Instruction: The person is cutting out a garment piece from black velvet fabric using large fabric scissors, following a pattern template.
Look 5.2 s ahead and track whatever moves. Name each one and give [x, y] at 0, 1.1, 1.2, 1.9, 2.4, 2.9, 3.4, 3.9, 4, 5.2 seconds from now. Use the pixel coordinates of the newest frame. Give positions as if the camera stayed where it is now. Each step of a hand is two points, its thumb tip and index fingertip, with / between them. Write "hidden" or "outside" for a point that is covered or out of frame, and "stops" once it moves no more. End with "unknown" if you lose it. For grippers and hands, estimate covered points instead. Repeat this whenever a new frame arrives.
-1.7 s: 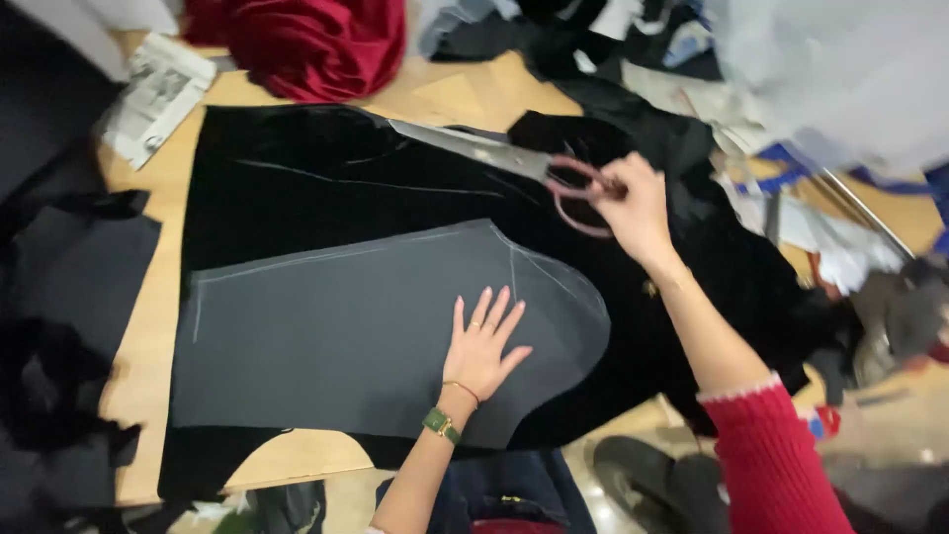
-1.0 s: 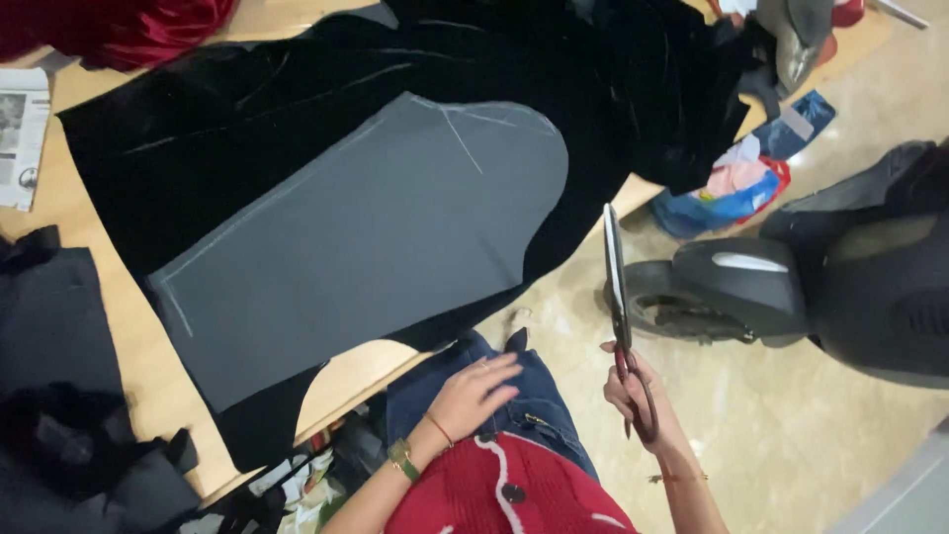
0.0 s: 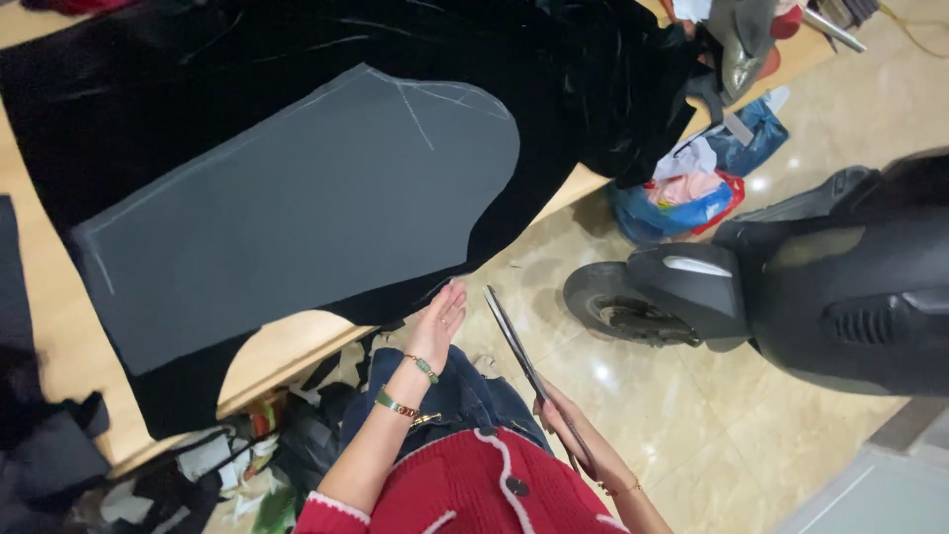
large fabric scissors: [535, 381] [467, 376] [467, 374] [459, 349] [451, 332] [450, 334] [441, 313] [444, 311] [443, 307] [431, 262]
left hand: [445, 290]/[455, 281] [428, 289]/[440, 289] [427, 292]/[444, 286] [441, 295]/[444, 294] [439, 294]/[444, 293] [438, 294]/[444, 291] [432, 286]/[438, 285] [430, 282]/[437, 282] [429, 281]/[436, 282] [409, 253]/[419, 256]
right hand: [538, 399]/[525, 368] [466, 396]/[445, 409] [466, 396]/[445, 415] [455, 371]/[460, 342] [441, 343]/[457, 328] [440, 344]/[433, 326] [432, 318]/[439, 299] [437, 322]/[442, 311] [433, 314]/[434, 300] [418, 277]/[396, 276]

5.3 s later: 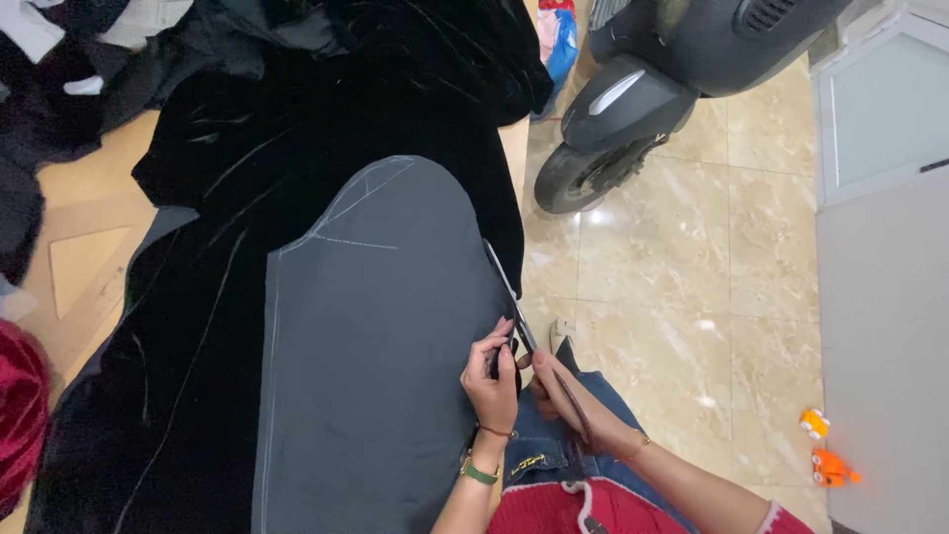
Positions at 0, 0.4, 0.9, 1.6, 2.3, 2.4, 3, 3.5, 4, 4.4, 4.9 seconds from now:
large fabric scissors: [528, 335] [523, 336] [520, 338] [511, 315] [508, 315] [506, 307] [504, 288] [510, 273] [516, 262] [529, 246] [523, 226]
left hand: [503, 348]/[509, 340] [492, 351]/[500, 347] [480, 352]/[489, 347] [477, 353]/[486, 347] [482, 353]/[490, 346] [482, 353]/[491, 348] [485, 356]/[494, 350] [490, 355]/[499, 349] [496, 351]/[505, 346] [500, 346]/[507, 344] [513, 333]/[517, 335]
right hand: [537, 359]/[513, 376] [531, 358]/[509, 375] [524, 360]/[504, 376] [515, 325]/[496, 350] [509, 320]/[512, 366] [509, 314]/[515, 363] [509, 291]/[509, 341] [515, 274]/[515, 308] [518, 266]/[509, 297] [535, 251]/[526, 280] [529, 234]/[524, 264]

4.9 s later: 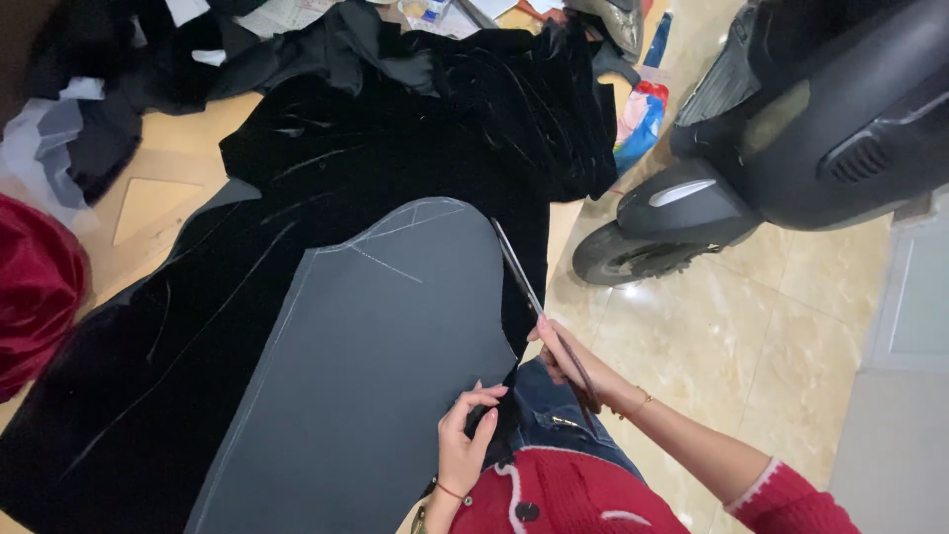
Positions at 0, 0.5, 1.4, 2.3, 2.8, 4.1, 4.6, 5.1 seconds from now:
large fabric scissors: [537, 309] [541, 294] [547, 254] [554, 234] [558, 232] [543, 206] [538, 198] [524, 185]
left hand: [492, 407]/[496, 409] [512, 397]/[512, 399] [525, 355]/[526, 351] [535, 322]/[536, 322] [536, 337]/[538, 338] [451, 214]/[413, 191] [449, 214]/[412, 191] [430, 222]/[388, 203]
right hand: [539, 320]/[526, 343] [547, 313]/[538, 336] [557, 270]/[551, 291] [563, 247]/[574, 269] [570, 247]/[577, 267] [570, 211]/[548, 213] [552, 206]/[566, 224] [528, 183]/[538, 207]

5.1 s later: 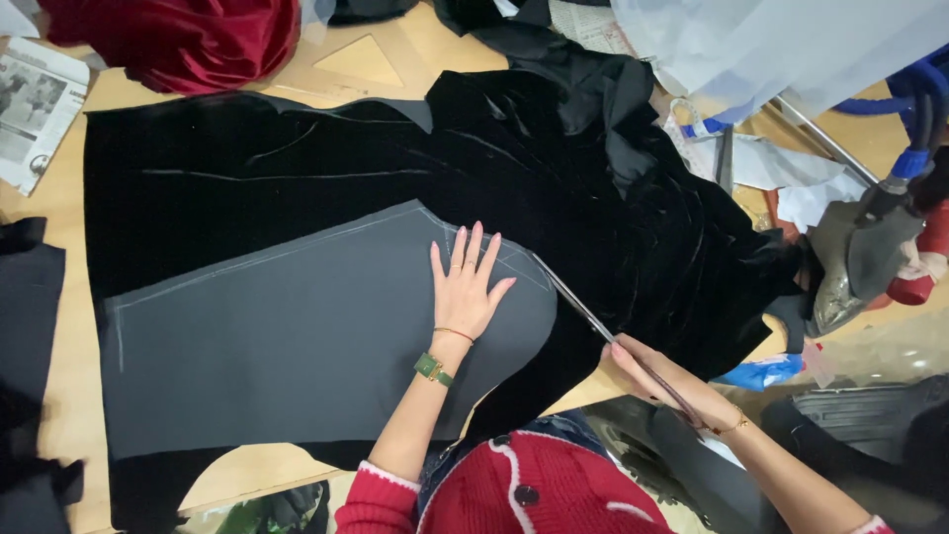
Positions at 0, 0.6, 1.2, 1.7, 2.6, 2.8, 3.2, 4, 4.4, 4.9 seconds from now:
large fabric scissors: [608, 335] [610, 309] [605, 298] [591, 277] [567, 262] [566, 261] [559, 261] [544, 262] [545, 264] [528, 265]
left hand: [514, 279]/[501, 235] [514, 280]/[501, 235] [491, 266]/[466, 225] [492, 267]/[474, 227] [478, 258]/[457, 216] [468, 255]/[447, 214] [460, 249]/[444, 211] [482, 271]/[446, 236] [533, 304]/[492, 279] [500, 293]/[494, 288]
right hand: [611, 341]/[600, 360] [613, 310]/[620, 307] [610, 305]/[615, 327] [604, 286]/[598, 305] [575, 269]/[571, 288] [571, 267]/[574, 286] [566, 265]/[569, 286] [549, 267]/[552, 289] [546, 270]/[565, 293] [527, 271]/[547, 290]

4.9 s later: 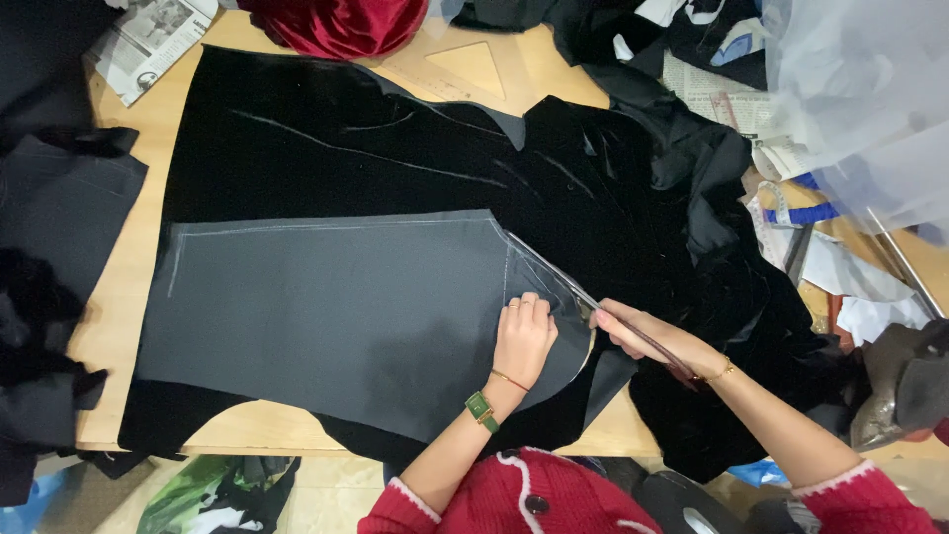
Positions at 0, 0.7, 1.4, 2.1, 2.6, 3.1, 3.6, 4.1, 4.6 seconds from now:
large fabric scissors: [592, 303] [564, 305] [539, 298] [559, 318] [639, 294] [647, 321] [575, 492] [586, 516] [547, 505]
black velvet scrap: hidden hidden hidden hidden hidden hidden [375, 464] [395, 458] [397, 453]
left hand: [547, 320]/[543, 314] [524, 326]/[520, 325] [519, 332]/[511, 328] [528, 332]/[520, 328] [572, 372]/[569, 321] [524, 421]/[507, 369] [419, 502]/[416, 481] [443, 462]/[422, 502] [448, 461]/[439, 495]
right hand: [590, 309]/[602, 332] [562, 313]/[562, 338] [525, 288]/[526, 296] [556, 326]/[561, 321] [625, 330]/[656, 336] [648, 361]/[646, 337] [592, 533]/[583, 500] outside/[590, 516] [565, 521]/[535, 494]

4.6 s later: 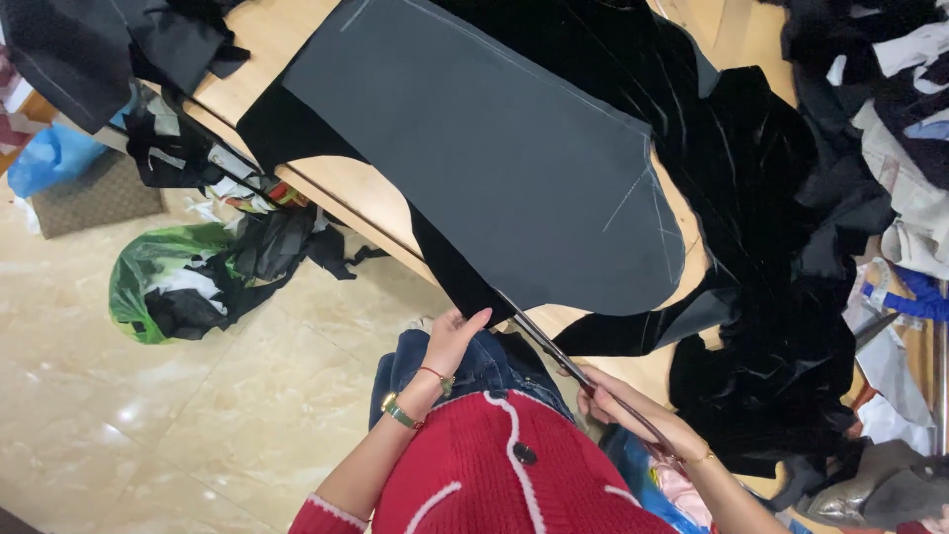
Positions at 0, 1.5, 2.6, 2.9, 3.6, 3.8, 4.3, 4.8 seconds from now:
large fabric scissors: [577, 374] [519, 309] [485, 279] [469, 263] [493, 295] [533, 319] [575, 289] [566, 286]
black velvet scrap: [455, 274] [463, 273] [465, 278] [461, 275] [435, 272] [398, 256] hidden hidden
left hand: [489, 310]/[464, 332] [487, 320]/[482, 314] [464, 298]/[466, 311] [463, 298]/[463, 313] [438, 310]/[432, 330] [398, 288]/[395, 300] [239, 8]/outside [481, 291]/[526, 259]
right hand: [593, 389]/[564, 365] [529, 303]/[523, 336] [484, 284]/[497, 313] [468, 262]/[474, 291] [516, 310]/[499, 325] [552, 341]/[516, 332] [590, 299]/[545, 292] [583, 304]/[544, 277]

